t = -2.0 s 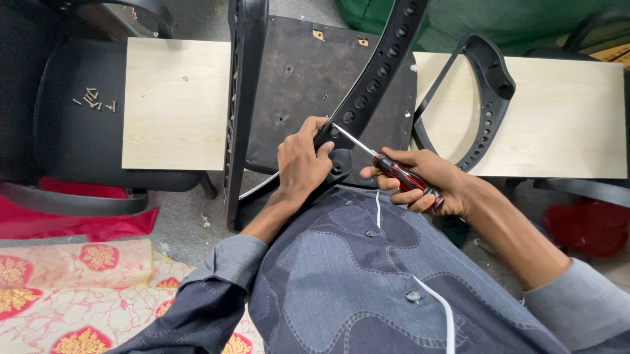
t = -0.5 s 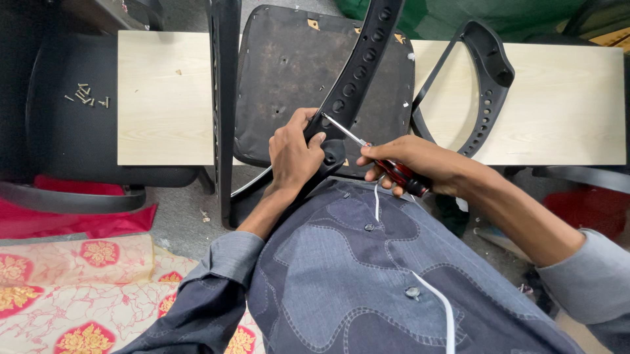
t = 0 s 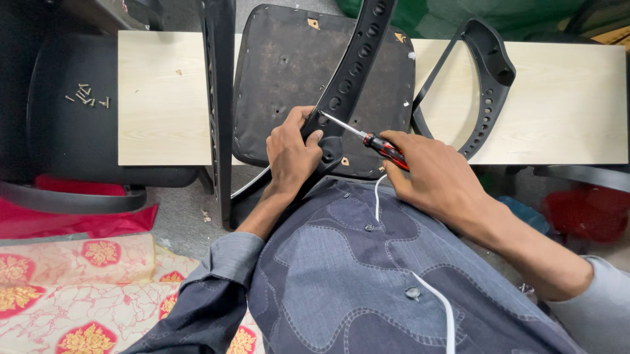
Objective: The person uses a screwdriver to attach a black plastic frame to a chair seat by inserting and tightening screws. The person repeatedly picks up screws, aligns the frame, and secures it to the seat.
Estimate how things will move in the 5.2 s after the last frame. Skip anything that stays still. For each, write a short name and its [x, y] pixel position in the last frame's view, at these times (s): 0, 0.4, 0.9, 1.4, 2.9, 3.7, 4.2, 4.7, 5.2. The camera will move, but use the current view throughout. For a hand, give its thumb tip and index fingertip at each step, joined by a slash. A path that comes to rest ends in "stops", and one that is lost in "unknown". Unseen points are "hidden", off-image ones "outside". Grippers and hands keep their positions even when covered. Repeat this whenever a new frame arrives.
red and black screwdriver: [374, 143] [373, 146] [374, 148] [370, 145] [366, 146] [369, 149] [365, 144] [358, 142] [364, 144]
right hand: [385, 165]/[385, 132] [378, 162]/[375, 143] [390, 139]/[363, 149] [369, 163]/[370, 134] [372, 169]/[369, 130] [378, 140]/[360, 152] [377, 168]/[366, 129] [360, 156]/[363, 129] [377, 137]/[363, 153]

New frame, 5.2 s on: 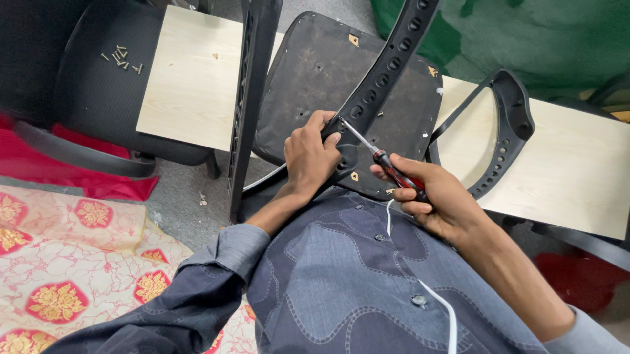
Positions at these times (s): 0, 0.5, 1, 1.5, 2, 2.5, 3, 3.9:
right hand: [397, 156]/[380, 169] [397, 152]/[379, 168] [386, 183]/[390, 144] [386, 184]/[382, 147] [392, 156]/[376, 189] [408, 156]/[372, 160] [381, 177]/[386, 152] [399, 159]/[367, 165]

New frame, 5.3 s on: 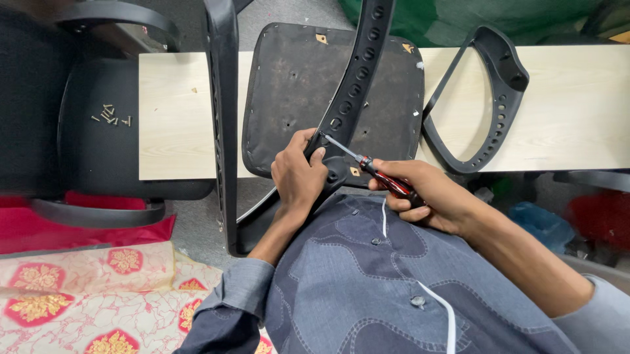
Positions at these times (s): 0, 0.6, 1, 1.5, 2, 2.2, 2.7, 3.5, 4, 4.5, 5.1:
red and black screwdriver: [372, 170] [369, 167] [376, 171] [370, 170] [371, 159] [369, 157] [373, 157] [373, 154] [370, 155] [365, 164] [371, 159]
black plastic armrest frame: [342, 115] [346, 120] [349, 122] [348, 122] [345, 119] [345, 120] [348, 122] [345, 120] [342, 120] [342, 125] [343, 129]
right hand: [380, 162]/[373, 183] [368, 180]/[369, 157] [384, 163]/[369, 178] [374, 196]/[368, 162] [385, 182]/[367, 150] [379, 175]/[379, 153] [375, 168]/[382, 143] [387, 149]/[381, 155] [378, 182]/[375, 141] [370, 177]/[365, 155] [384, 162]/[390, 147]

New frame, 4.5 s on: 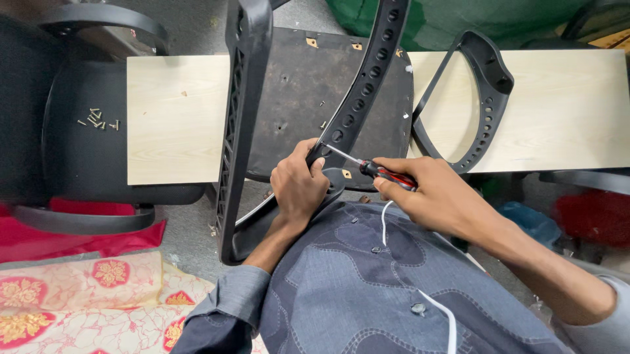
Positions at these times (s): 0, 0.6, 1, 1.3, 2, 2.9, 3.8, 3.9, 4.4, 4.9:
red and black screwdriver: [370, 168] [375, 162] [372, 146] [366, 140] [373, 116] [375, 129] stops
black plastic armrest frame: [344, 128] [344, 131] [343, 130] [346, 129] [363, 115] stops
left hand: [321, 158]/[318, 140] [323, 159]/[317, 142] [323, 160]/[318, 143] [323, 159]/[320, 143] [336, 147]/[338, 135] [325, 142]/[328, 141] [321, 109]/[321, 110] [322, 108]/[320, 110] [323, 109]/[321, 106] [317, 114]/[316, 109]
right hand: [376, 181]/[369, 159] [388, 166]/[393, 150] [383, 165]/[380, 136] [370, 135]/[376, 127] [378, 116]/[387, 113] [377, 130]/[381, 128] stops

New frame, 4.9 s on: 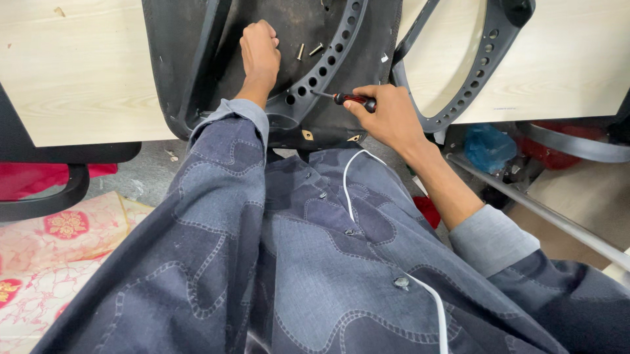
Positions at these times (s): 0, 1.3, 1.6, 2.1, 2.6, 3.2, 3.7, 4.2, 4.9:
red and black screwdriver: [344, 98] [345, 93] [339, 106] [326, 141] [306, 145] [306, 151] [362, 161] [374, 172] [361, 164]
small dark screw: hidden [279, 82] [288, 94] [277, 114] [258, 114] [252, 116] [288, 112] [290, 128] [282, 135]
left hand: [271, 43]/[270, 36] [260, 69]/[267, 72] [278, 90]/[282, 92] [268, 117]/[274, 110] [252, 116]/[259, 107] [245, 118]/[252, 108] [278, 114]/[285, 101] [287, 135]/[291, 117] [274, 139]/[280, 125]
right hand: [349, 105]/[354, 93] [352, 96]/[356, 87] [348, 109]/[352, 104] [350, 150]/[346, 140] [329, 155]/[327, 144] [326, 169]/[324, 140] [381, 184]/[379, 155] [395, 193]/[390, 164] [382, 186]/[378, 160]

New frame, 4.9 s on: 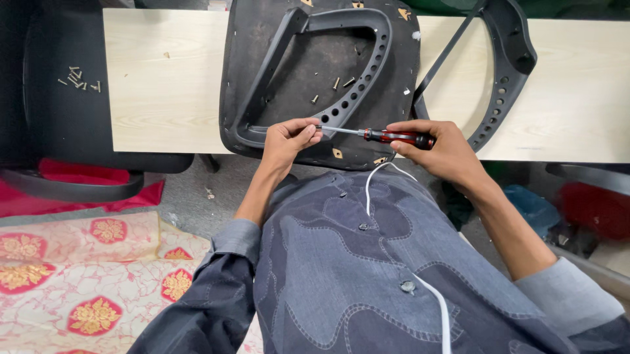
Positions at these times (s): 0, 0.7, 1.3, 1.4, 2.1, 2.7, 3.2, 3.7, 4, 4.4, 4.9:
red and black screwdriver: [376, 135] [335, 122] [336, 114] [333, 112] [327, 120] [341, 126] [338, 131] [339, 133] [340, 132] [343, 129] [336, 122]
black plastic armrest frame: [351, 97] [351, 97] [351, 97] [342, 91] [349, 104] [364, 108] [369, 111] [368, 111] [368, 110] [366, 109] [363, 101]
small dark screw: [319, 127] [293, 108] [295, 103] [286, 96] [292, 109] [312, 118] [319, 135] [319, 135] [320, 135] hidden hidden
left hand: [313, 128]/[318, 121] [290, 107]/[298, 104] [285, 112]/[292, 107] [281, 130]/[278, 116] [285, 148]/[283, 126] [310, 141]/[319, 140] [314, 147]/[322, 146] [313, 149]/[320, 149] [319, 147]/[317, 147] [334, 161]/[324, 155] [328, 163]/[317, 156]
right hand: [393, 150]/[390, 134] [350, 132]/[350, 123] [352, 123]/[352, 115] [348, 119]/[349, 111] [331, 125]/[338, 114] [341, 131]/[350, 122] [340, 136]/[344, 129] [341, 137]/[347, 129] [342, 133]/[348, 131] [341, 123]/[350, 122] [336, 124]/[348, 114]

